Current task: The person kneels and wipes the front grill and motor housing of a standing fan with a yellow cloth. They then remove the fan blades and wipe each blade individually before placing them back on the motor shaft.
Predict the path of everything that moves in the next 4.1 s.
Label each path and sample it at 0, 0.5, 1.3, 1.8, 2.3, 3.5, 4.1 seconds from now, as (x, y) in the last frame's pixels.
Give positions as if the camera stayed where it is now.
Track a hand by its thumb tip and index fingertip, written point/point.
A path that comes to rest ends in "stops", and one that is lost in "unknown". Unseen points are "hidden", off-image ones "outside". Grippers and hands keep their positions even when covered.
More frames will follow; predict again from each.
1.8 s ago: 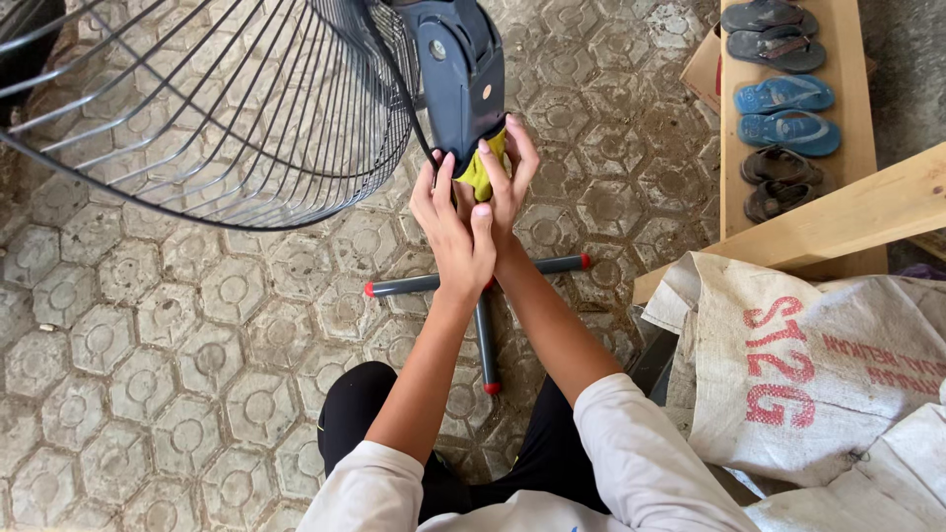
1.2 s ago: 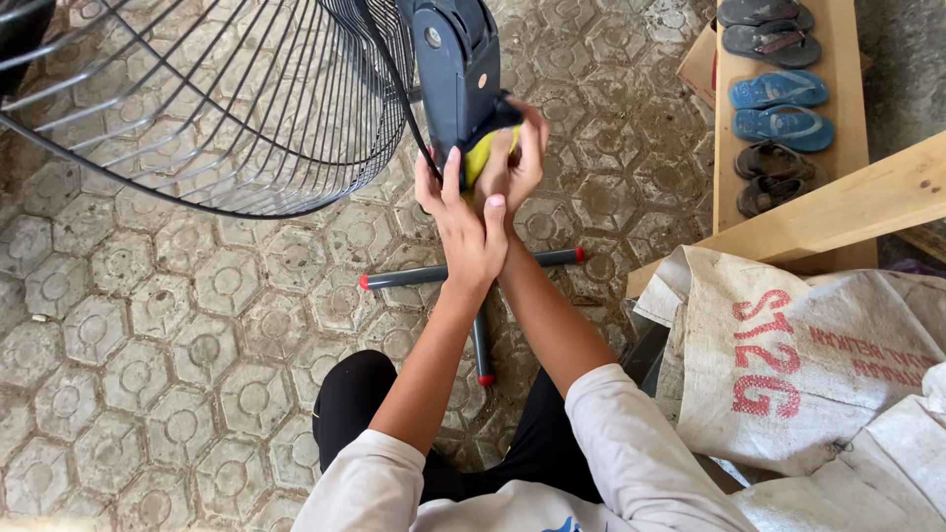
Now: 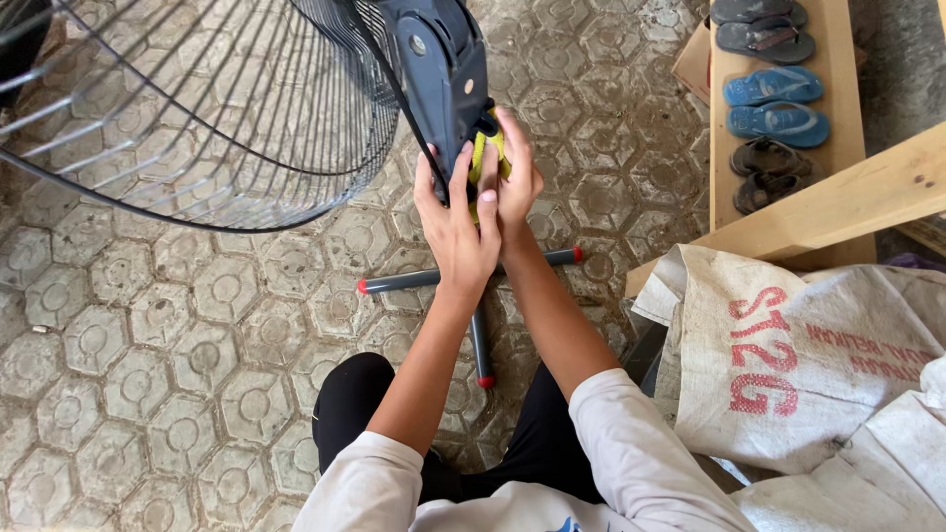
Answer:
yellow cloth with black trim: (485, 155) (489, 143) (493, 141) (422, 102) (430, 95) (436, 45) (523, 117)
left hand: (486, 189)/(464, 149) (484, 189)/(464, 153) (457, 200)/(425, 161) (431, 204)/(390, 161) (430, 207)/(395, 162) (463, 217)/(443, 184) unknown
right hand: (495, 139)/(502, 114) (481, 138)/(487, 109) (471, 131)/(502, 93) (418, 41)/(437, 21) (443, 6)/outside (405, 36)/outside (520, 86)/(518, 117)

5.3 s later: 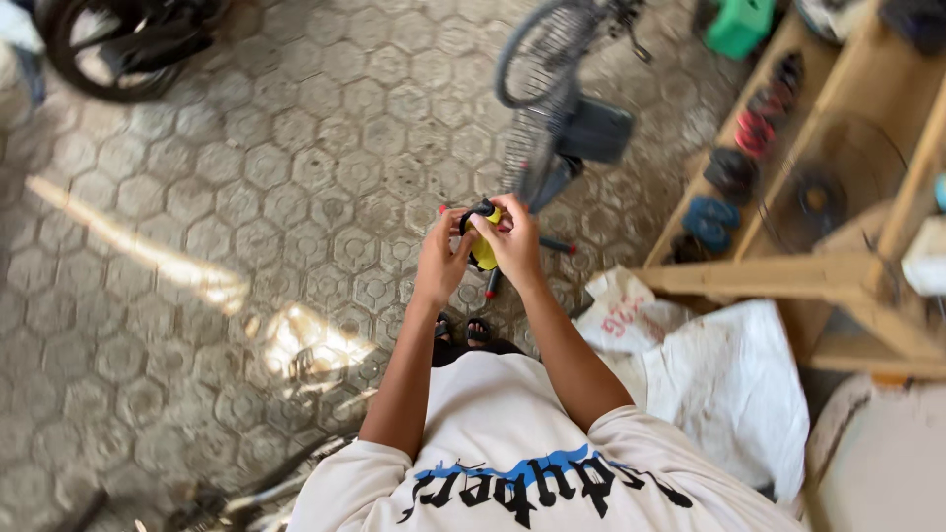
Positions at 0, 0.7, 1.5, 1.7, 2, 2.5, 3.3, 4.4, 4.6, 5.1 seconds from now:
yellow cloth with black trim: (483, 236) (222, 111) outside outside outside outside outside outside outside hidden
left hand: (474, 231)/(468, 211) (181, 84)/(176, 74) outside outside outside outside outside outside outside outside
right hand: (474, 217)/(487, 204) (223, 98)/(221, 89) outside outside outside outside outside outside outside outside

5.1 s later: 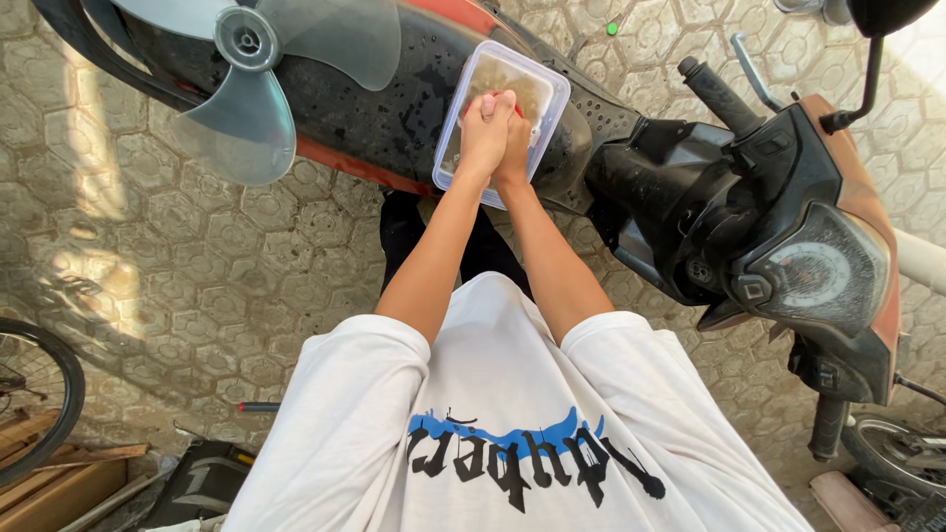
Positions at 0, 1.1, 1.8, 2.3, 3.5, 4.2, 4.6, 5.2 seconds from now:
yellow cloth with black trim: hidden (283, 206) (229, 211) (148, 372) outside outside outside outside
translucent three-blade fan propeller: (247, 43) (247, 43) (276, 41) (149, 169) outside outside outside outside
left hand: (510, 95)/(508, 106) (196, 174)/(172, 158) (212, 113)/(224, 122) (146, 281)/(161, 277) outside outside outside outside
right hand: (487, 99)/(486, 111) (285, 201)/(286, 170) (233, 194)/(227, 182) (155, 355)/(128, 369) outside outside outside outside

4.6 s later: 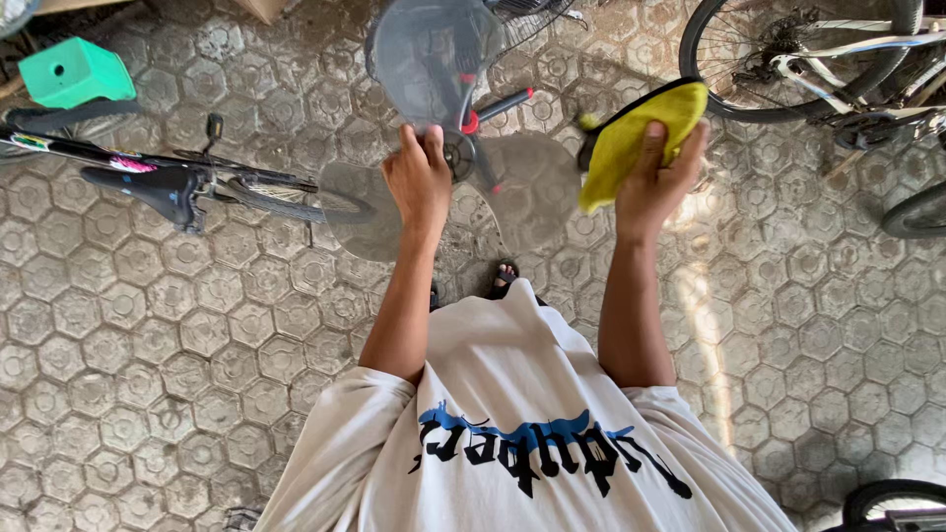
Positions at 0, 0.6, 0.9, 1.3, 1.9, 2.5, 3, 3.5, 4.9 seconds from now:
yellow cloth with black trim: (636, 140) (597, 170) (609, 142) (578, 129) (663, 95) (534, 106) (586, 87) (586, 94) (627, 97)
translucent three-blade fan propeller: (451, 155) (526, 136) (523, 141) (521, 138) (514, 126) (547, 162) (548, 170) (554, 178) (557, 182)
left hand: (433, 133)/(428, 147) (502, 107)/(484, 116) (501, 113)/(483, 121) (495, 117)/(485, 129) (483, 108)/(474, 109) (543, 139)/(538, 133) (541, 144)/(538, 146) (546, 147)/(539, 138) (531, 144)/(520, 133)
right hand: (658, 124)/(662, 115) (552, 179)/(560, 136) (576, 143)/(595, 101) (573, 136)/(590, 91) (684, 89)/(699, 73) (550, 97)/(545, 46) (556, 83)/(560, 30) (588, 78)/(609, 19) (623, 76)/(634, 66)

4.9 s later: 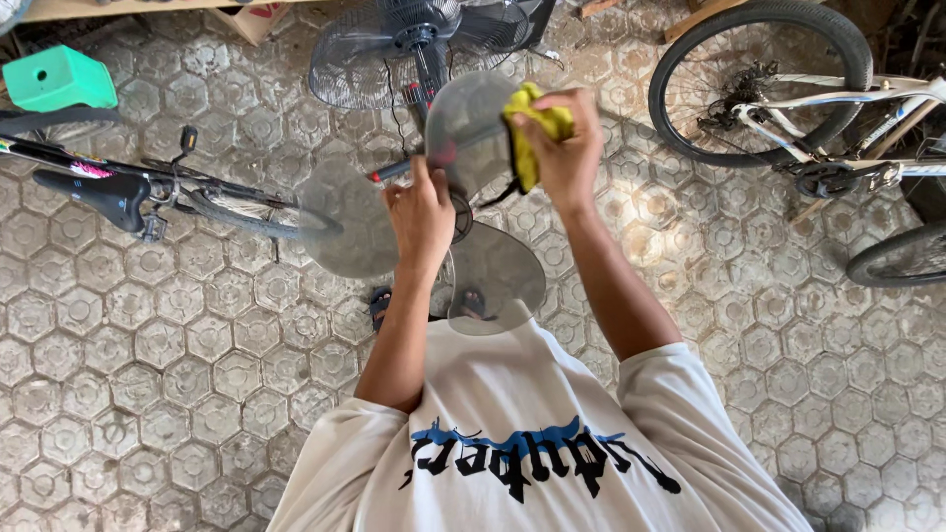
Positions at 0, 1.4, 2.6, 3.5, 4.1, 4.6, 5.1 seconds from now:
yellow cloth with black trim: (532, 133) (465, 158) (499, 151) (510, 158) (539, 128) (587, 58) (578, 100)
translucent three-blade fan propeller: (446, 211) (456, 221) (453, 216) (433, 163) (435, 149) (452, 168) (459, 171)
left hand: (439, 173)/(430, 161) (459, 185)/(462, 177) (450, 179)/(442, 152) (401, 124)/(395, 120) (384, 138)/(353, 154) (466, 129)/(457, 129) (454, 126)/(450, 119)
right hand: (527, 113)/(537, 104) (476, 160)/(475, 157) (487, 154)/(484, 141) (531, 147)/(525, 124) (546, 116)/(549, 106) (616, 41)/(623, 36) (521, 117)/(527, 92)

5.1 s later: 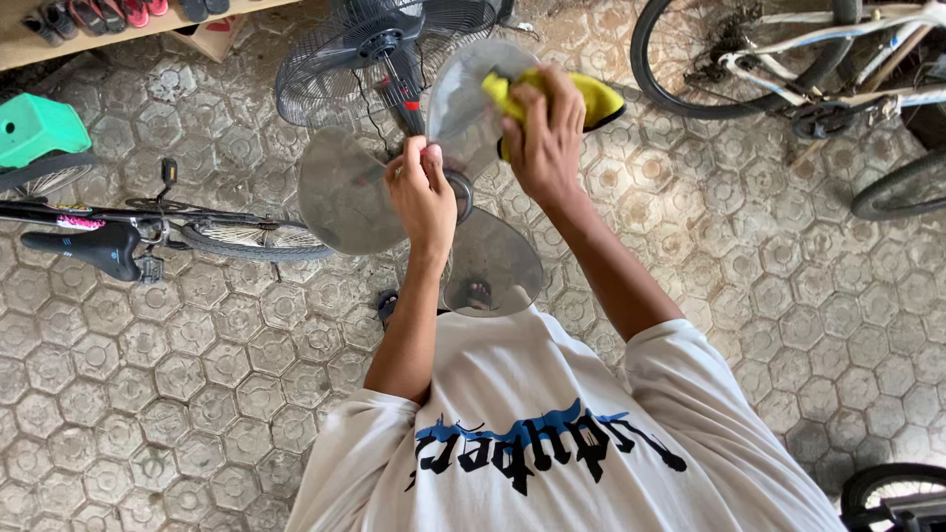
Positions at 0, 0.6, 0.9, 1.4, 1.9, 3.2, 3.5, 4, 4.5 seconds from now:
yellow cloth with black trim: (559, 103) (523, 116) (491, 111) (457, 114) (359, 142) (326, 153) (332, 150) (513, 132) (456, 201)
translucent three-blade fan propeller: (446, 194) (446, 208) (433, 209) (388, 205) (362, 217) (340, 224) (352, 229) (341, 200) (336, 197)
left hand: (434, 149)/(429, 143) (445, 163)/(442, 155) (431, 166)/(427, 159) (380, 169)/(385, 167) (360, 182)/(359, 164) (335, 182)/(338, 176) (343, 187)/(337, 167) (320, 148)/(320, 149) (305, 144)/(309, 147)
right hand: (502, 129)/(505, 103) (474, 126)/(476, 96) (475, 136)/(486, 112) (456, 149)/(451, 120) (390, 159)/(370, 130) (361, 167)/(327, 123) (358, 170)/(329, 123) (535, 147)/(520, 128) (455, 200)/(464, 183)

